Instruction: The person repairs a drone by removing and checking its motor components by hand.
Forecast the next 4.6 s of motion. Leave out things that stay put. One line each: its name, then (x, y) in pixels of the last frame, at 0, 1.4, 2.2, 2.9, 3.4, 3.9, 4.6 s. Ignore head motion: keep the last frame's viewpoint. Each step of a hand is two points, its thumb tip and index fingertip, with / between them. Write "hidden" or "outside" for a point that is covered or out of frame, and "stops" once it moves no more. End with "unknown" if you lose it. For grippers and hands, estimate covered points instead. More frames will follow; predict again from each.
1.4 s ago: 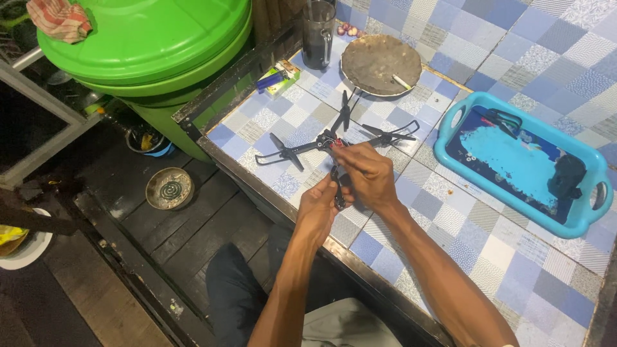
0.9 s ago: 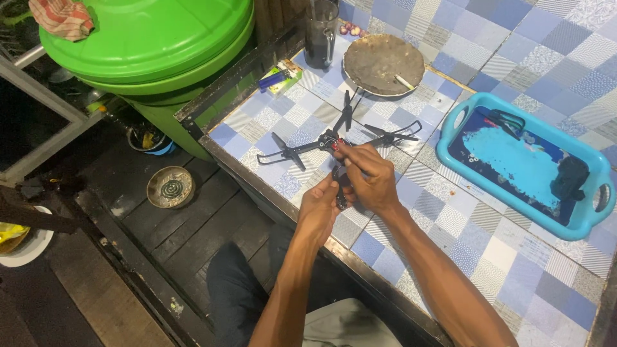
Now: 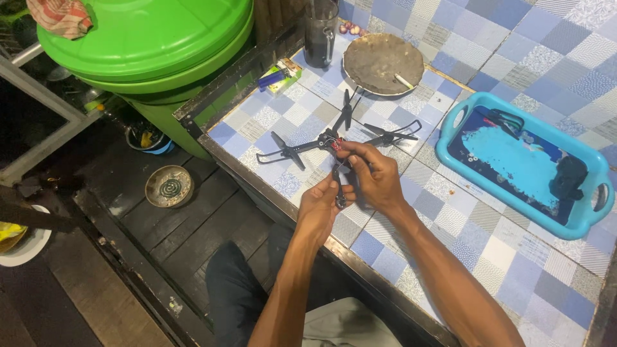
small thin screwdriver: (353, 161) hidden (353, 183) (356, 178) (357, 180) (358, 181) (360, 176)
right hand: (351, 159)/(343, 144) (344, 178)/(340, 169) (344, 179)/(340, 163) (348, 170)/(342, 152) (343, 176)/(338, 161) (346, 173)/(337, 158) (351, 173)/(346, 156)

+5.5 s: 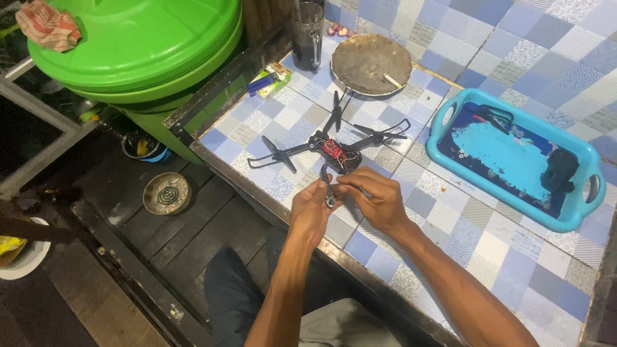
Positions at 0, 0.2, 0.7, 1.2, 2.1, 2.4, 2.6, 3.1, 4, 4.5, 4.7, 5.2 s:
right hand: (345, 187)/(341, 177) (346, 187)/(341, 177) (342, 189)/(335, 179) (341, 188)/(336, 177) (342, 194)/(328, 178) (329, 199)/(322, 185) (339, 187)/(330, 178) (344, 187)/(341, 173) (334, 196)/(331, 183) (340, 192)/(328, 177) stops

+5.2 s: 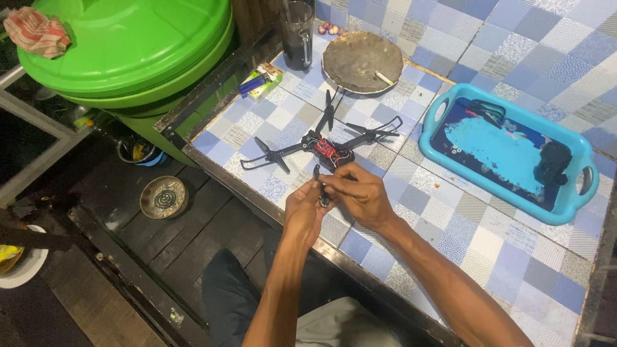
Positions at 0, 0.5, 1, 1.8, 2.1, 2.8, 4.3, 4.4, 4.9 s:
right hand: (330, 190)/(321, 177) (331, 190)/(322, 178) (332, 189)/(325, 178) (331, 188)/(325, 176) (330, 193)/(324, 178) (337, 186)/(328, 170) (326, 193)/(321, 182) (329, 193)/(323, 182) (343, 192)/(321, 182)

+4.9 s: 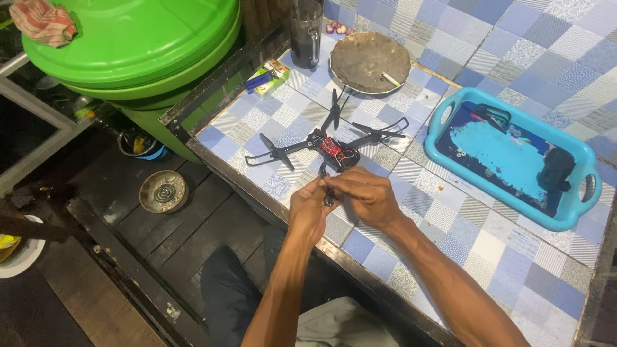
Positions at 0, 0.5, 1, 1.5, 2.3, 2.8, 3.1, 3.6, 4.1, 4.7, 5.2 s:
small thin screwdriver: (346, 191) (347, 189) (348, 186) (348, 190) (347, 190) (346, 191) (349, 186) (347, 191) (344, 192) (363, 184) (360, 192)
right hand: (347, 190)/(326, 179) (330, 188)/(322, 172) (332, 186)/(335, 174) (332, 188)/(328, 177) (334, 188)/(329, 175) (336, 187)/(330, 174) (335, 186)/(332, 167) (337, 188)/(329, 176) (330, 191)/(328, 176) (357, 181)/(358, 175) (350, 193)/(355, 187)

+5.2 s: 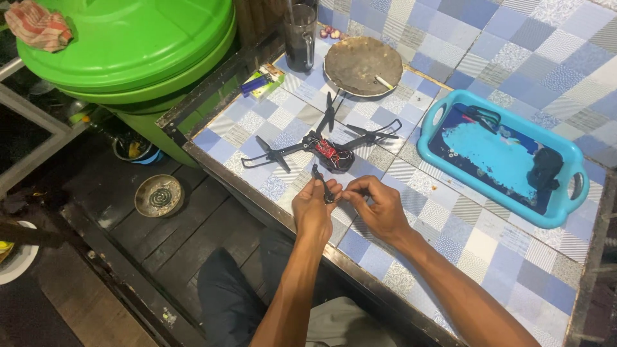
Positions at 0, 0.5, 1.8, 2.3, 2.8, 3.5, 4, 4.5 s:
right hand: (346, 194)/(350, 189) (340, 197)/(341, 191) (337, 199)/(332, 183) (336, 201)/(330, 184) (335, 201)/(332, 183) (342, 193)/(334, 180) stops

